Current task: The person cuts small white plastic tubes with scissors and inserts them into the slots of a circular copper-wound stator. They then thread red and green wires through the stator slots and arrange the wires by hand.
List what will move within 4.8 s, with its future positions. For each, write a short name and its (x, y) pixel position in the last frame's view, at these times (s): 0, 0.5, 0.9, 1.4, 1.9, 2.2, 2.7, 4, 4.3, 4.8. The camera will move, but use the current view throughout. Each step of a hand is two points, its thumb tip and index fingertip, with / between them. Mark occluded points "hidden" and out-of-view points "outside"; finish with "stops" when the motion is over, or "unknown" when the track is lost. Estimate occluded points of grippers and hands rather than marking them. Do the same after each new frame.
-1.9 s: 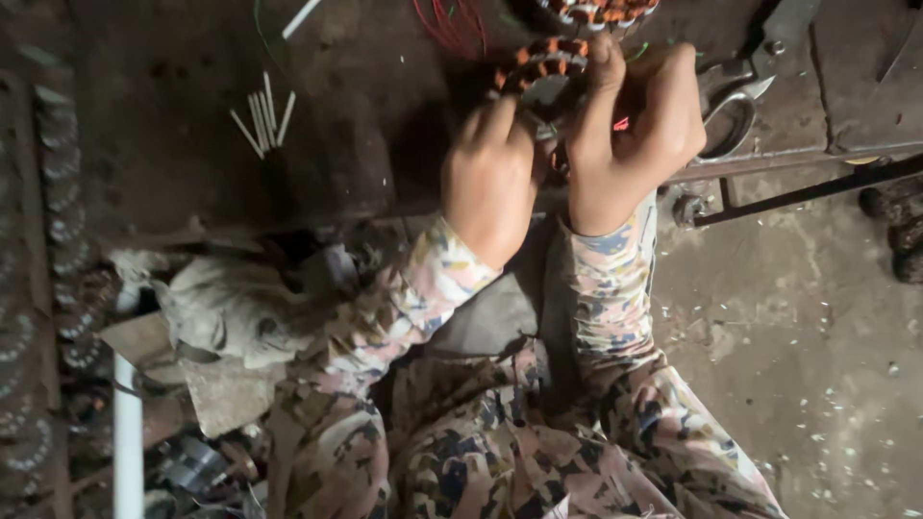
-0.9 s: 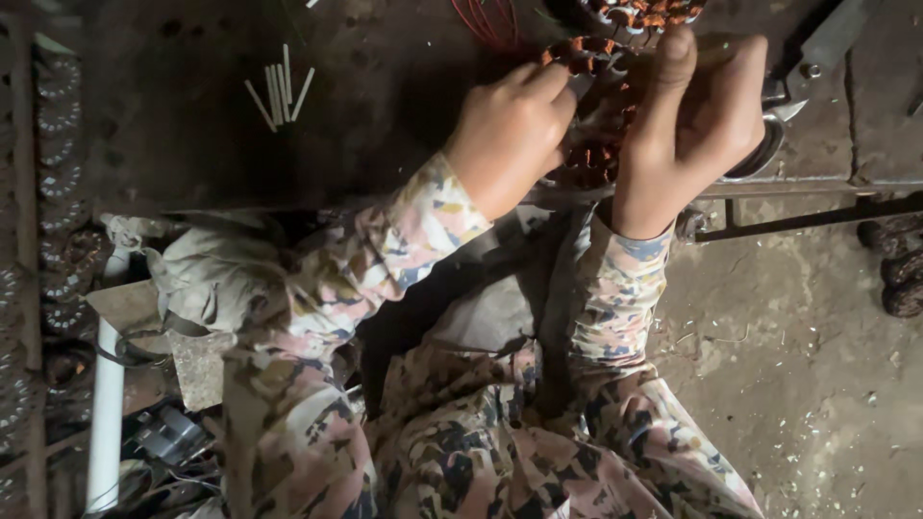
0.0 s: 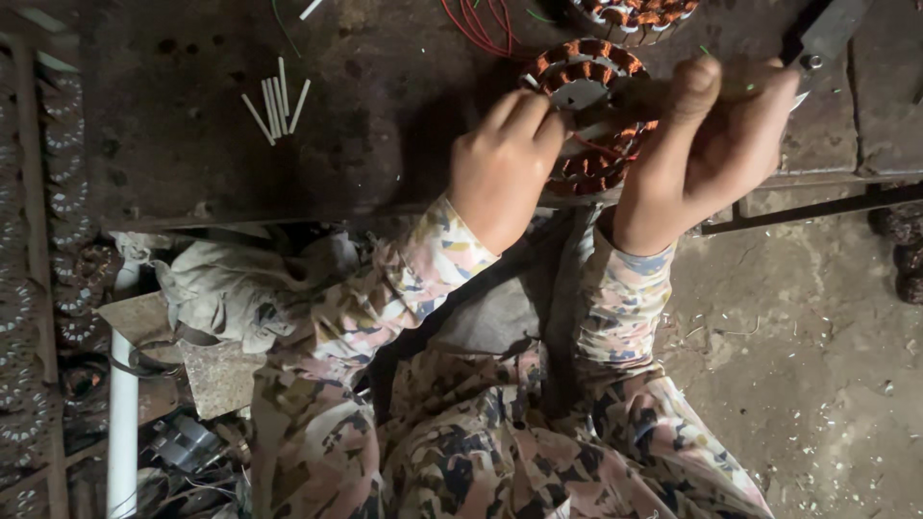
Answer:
copper-wound stator: (588, 115) (593, 115) (591, 123) (590, 118) (587, 112) (593, 104) (604, 114) (609, 100) (613, 94) (622, 85)
green lead wire: (710, 61) (725, 99) (751, 108) (630, 98) stops
red lead wire: (609, 150) (613, 144) (618, 139) (623, 133) (636, 119) (636, 119) (636, 119) (639, 87) (675, 56) (675, 56)
red lead wire: hidden hidden hidden hidden (638, 124) (638, 124) (638, 124) (639, 95) (694, 63) (694, 63)
left hand: (550, 142)/(551, 130) (547, 142)/(558, 116) (548, 129)/(554, 110) (554, 116)/(552, 107) (547, 125)/(542, 108) (552, 109)/(550, 91) (561, 121)/(574, 109) (559, 127)/(570, 121) (543, 129)/(558, 100) (543, 139)/(553, 106)
right hand: (711, 61)/(706, 85) (687, 69)/(685, 91) (736, 68)/(725, 72) (721, 50)/(703, 74) (781, 45)/(764, 83) (713, 64)/(728, 76) (717, 68)/(755, 56) (674, 52)/(709, 36) (637, 157)/(661, 121) (592, 181)/(598, 138)

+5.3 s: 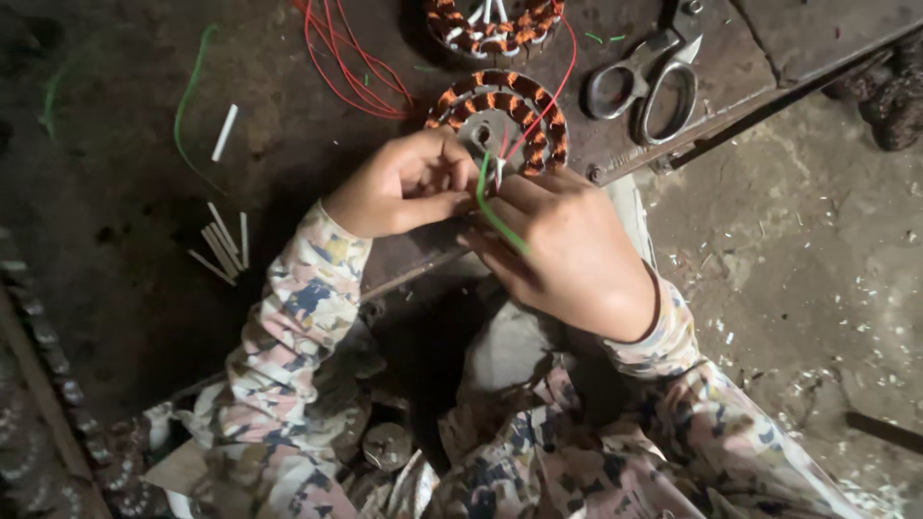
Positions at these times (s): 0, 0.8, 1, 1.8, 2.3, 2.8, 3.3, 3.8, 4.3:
red lead wire: (506, 144) (614, 137) (535, 224) (509, 202) (510, 231) (494, 234) hidden hidden hidden
left hand: (461, 205)/(465, 178) (476, 204)/(486, 198) (470, 207)/(479, 199) (474, 172)/(471, 120) (468, 185)/(470, 170) (493, 171)/(476, 132) (489, 167)/(482, 110) (486, 172)/(488, 122) (485, 173)/(492, 128)
right hand: (472, 246)/(485, 218) (567, 181)/(578, 162) (551, 189)/(585, 168) (533, 198)/(540, 193) (535, 196)/(534, 195) (518, 212)/(518, 195) (517, 183)/(517, 167) (531, 182)/(538, 154) (548, 195)/(547, 170)

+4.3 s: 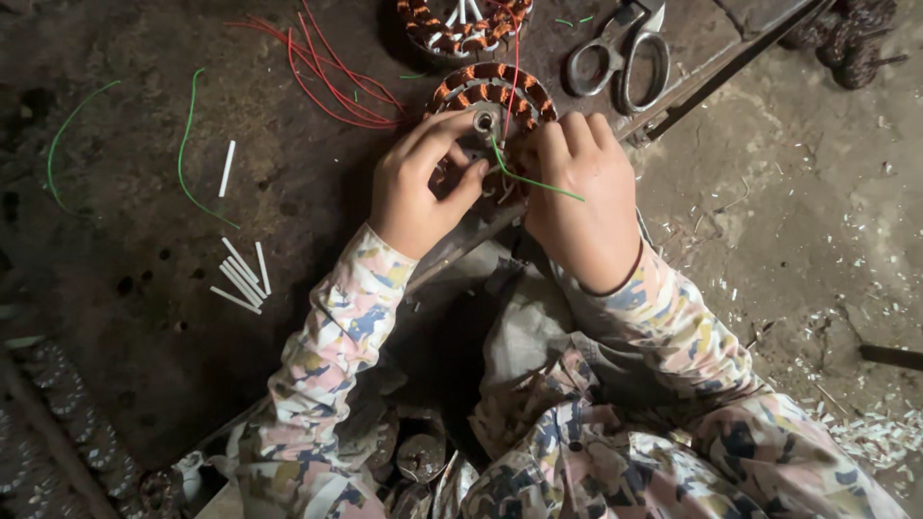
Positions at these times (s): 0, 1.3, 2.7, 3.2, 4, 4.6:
left hand: (478, 166)/(478, 119) (471, 177)/(476, 130) (477, 179)/(471, 129) (483, 178)/(465, 112) (480, 180)/(466, 125) (478, 185)/(470, 131)
right hand: (544, 176)/(540, 151) (511, 206)/(520, 139) (536, 195)/(538, 176) (517, 191)/(522, 154) (503, 176)/(514, 144) (519, 193)/(533, 177)

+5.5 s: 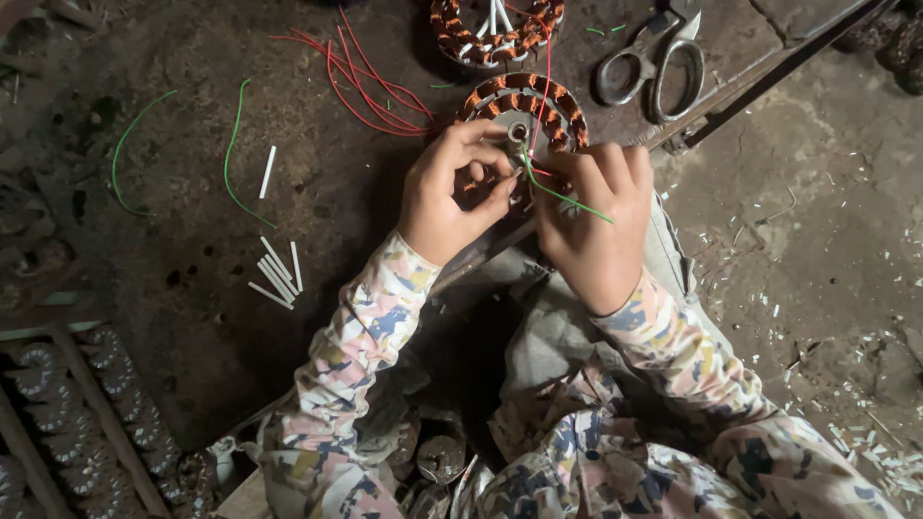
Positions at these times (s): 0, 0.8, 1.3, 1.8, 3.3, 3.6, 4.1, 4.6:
copper-wound stator: (522, 137) (523, 137) (522, 137) (519, 150) (544, 156) (530, 170) (528, 154) (519, 137)
red lead wire: (542, 172) (540, 171) (532, 170) (523, 168) hidden (549, 152) (514, 104) hidden
left hand: (510, 180)/(499, 128) (509, 181)/(497, 127) (509, 182)/(498, 130) (523, 137)/(527, 117) (526, 153)/(534, 147) (518, 128)/(526, 121) (507, 186)/(491, 166) (510, 168)/(480, 153)
right hand: (544, 186)/(552, 164) (553, 187)/(554, 170) (530, 175)/(548, 183) (520, 182)/(537, 173) (544, 185)/(547, 170) (570, 153)/(571, 130) (507, 114)/(534, 110) (525, 116)/(540, 113)

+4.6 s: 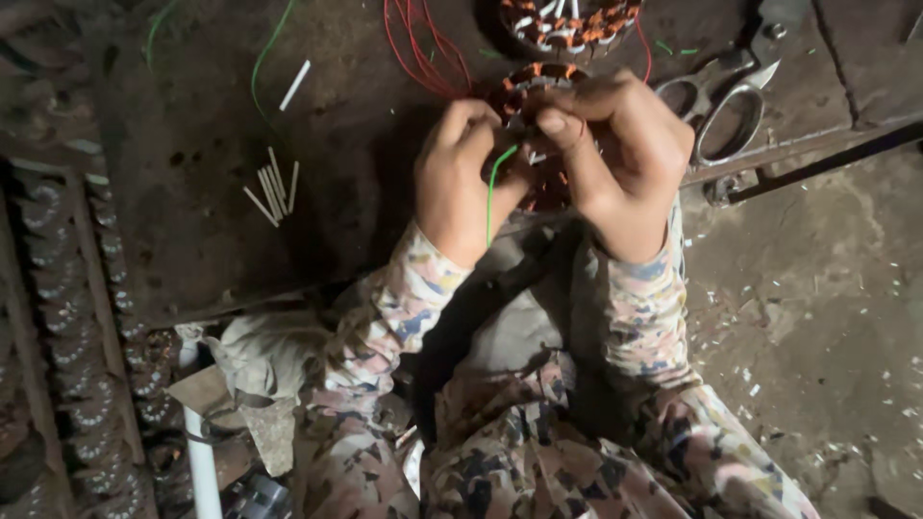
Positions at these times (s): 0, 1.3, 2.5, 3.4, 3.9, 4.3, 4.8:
copper-wound stator: (545, 133) (542, 137) (497, 146) (487, 124) (497, 117) (523, 131) (531, 148)
red lead wire: (645, 50) (574, 158) hidden hidden hidden hidden (544, 161)
left hand: (527, 161)/(502, 135) (504, 162)/(502, 161) (486, 164)/(495, 141) (485, 160)/(481, 140) (519, 155)/(508, 154) (508, 173)/(501, 153) (517, 171)/(507, 165)
right hand: (552, 110)/(568, 112) (601, 164)/(607, 139) (556, 229)/(568, 187) (536, 208)/(552, 169) (516, 203)/(517, 180) (576, 201)/(596, 177) (557, 176)/(569, 160)

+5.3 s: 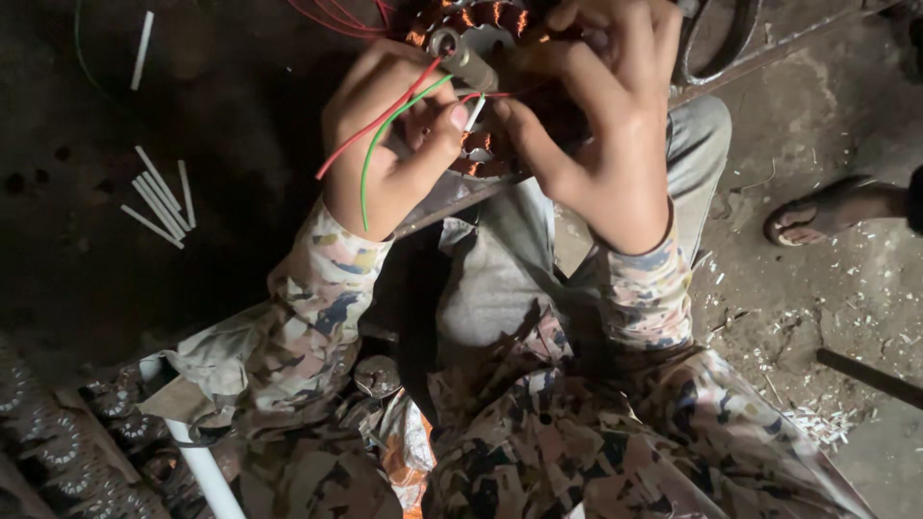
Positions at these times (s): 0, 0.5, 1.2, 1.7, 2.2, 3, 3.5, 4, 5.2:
copper-wound stator: (483, 84) (503, 73) (513, 64) (510, 54) (491, 56) (490, 50) (494, 68) (509, 61) (488, 24)
red lead wire: (498, 95) (509, 91) (531, 72) (555, 61) (555, 61) hidden hidden hidden hidden
left hand: (460, 109)/(447, 109) (473, 113)/(450, 91) (486, 127)/(462, 116) (481, 170)/(459, 154) (477, 165)/(464, 144) (475, 174)/(469, 149) (476, 178)/(483, 156) (478, 89)/(461, 78) (475, 75)/(461, 51)
right hand: (508, 110)/(530, 76) (535, 84)/(575, 41) (568, 64)/(596, 14) (551, 180)/(560, 126) (511, 183)/(509, 167) (546, 184)/(554, 130) (483, 245)/(501, 245) (618, 118)/(636, 101) (512, 132)/(537, 112)

